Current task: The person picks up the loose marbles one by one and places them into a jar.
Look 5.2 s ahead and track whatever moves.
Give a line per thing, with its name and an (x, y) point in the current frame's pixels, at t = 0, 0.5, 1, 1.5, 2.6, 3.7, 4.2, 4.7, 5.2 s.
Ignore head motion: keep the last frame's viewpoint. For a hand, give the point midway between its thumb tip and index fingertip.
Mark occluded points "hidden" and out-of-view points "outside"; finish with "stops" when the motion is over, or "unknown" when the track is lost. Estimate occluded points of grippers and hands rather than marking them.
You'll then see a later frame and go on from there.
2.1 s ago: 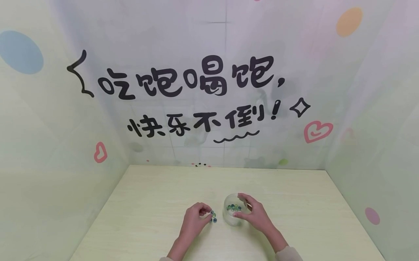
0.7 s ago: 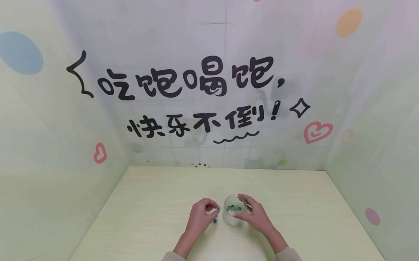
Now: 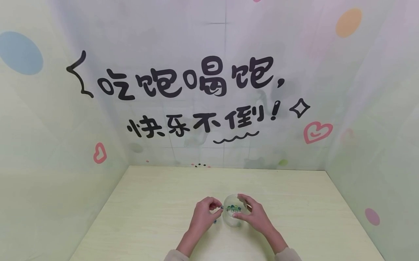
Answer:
left hand: (216, 208) (219, 207) (221, 206) (223, 205) (222, 203) (210, 205) (208, 207) (206, 209) (205, 212)

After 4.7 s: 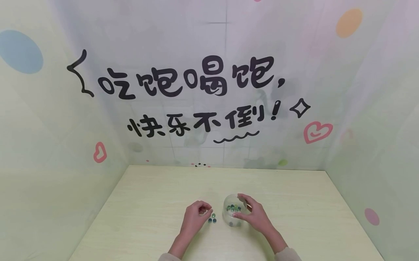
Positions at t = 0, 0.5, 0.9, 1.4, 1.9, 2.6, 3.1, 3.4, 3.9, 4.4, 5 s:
left hand: (206, 209) (205, 211) (205, 213) (205, 214) (204, 216) (204, 217) stops

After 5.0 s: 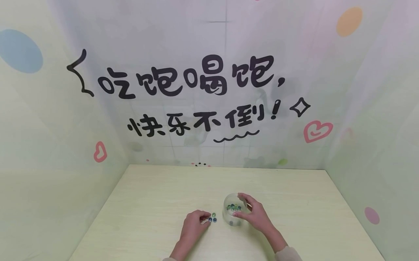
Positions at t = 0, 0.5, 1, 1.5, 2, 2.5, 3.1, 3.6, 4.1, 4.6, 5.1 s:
dark teal glass marble: (210, 220) (210, 220) (210, 220) (210, 219) (210, 219) (211, 219) (210, 218) (211, 216) (212, 213) (214, 210) (215, 207)
left hand: (205, 219) (206, 219) (206, 219) (206, 219) (206, 219) (206, 219) (205, 218) (205, 216) (207, 213) (208, 210) (210, 207)

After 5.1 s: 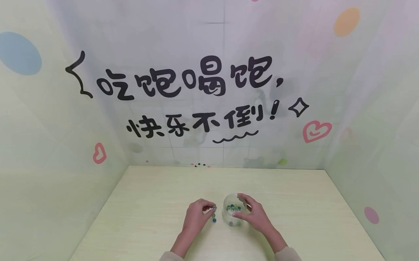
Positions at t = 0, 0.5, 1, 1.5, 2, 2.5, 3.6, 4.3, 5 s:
dark teal glass marble: (215, 207) (217, 206) (219, 205) (222, 205) (226, 205) (230, 205) hidden hidden hidden
left hand: (210, 208) (212, 206) (214, 205) (218, 204) (221, 204) (223, 204) (215, 206) (212, 209) (209, 211)

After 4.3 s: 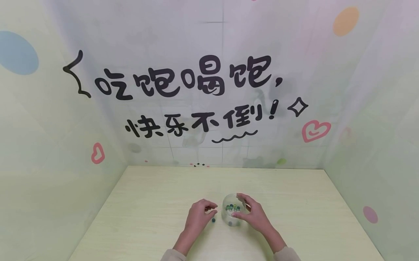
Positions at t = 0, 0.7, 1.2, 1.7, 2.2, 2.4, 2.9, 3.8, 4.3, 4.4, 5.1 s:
light green glass marble: (213, 216) (213, 216) (213, 216) (213, 216) (213, 215) (213, 215) (213, 213) (214, 210) (216, 208) (216, 207) (218, 204)

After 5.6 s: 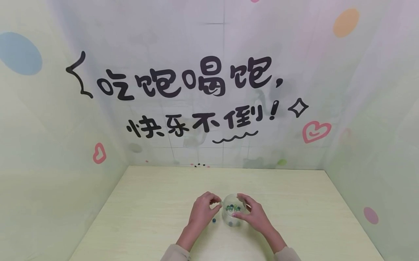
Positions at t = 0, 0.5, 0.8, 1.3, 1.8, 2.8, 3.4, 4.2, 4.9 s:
left hand: (215, 203) (219, 204) (220, 204) (217, 205) (212, 209) (209, 215) (209, 218) stops

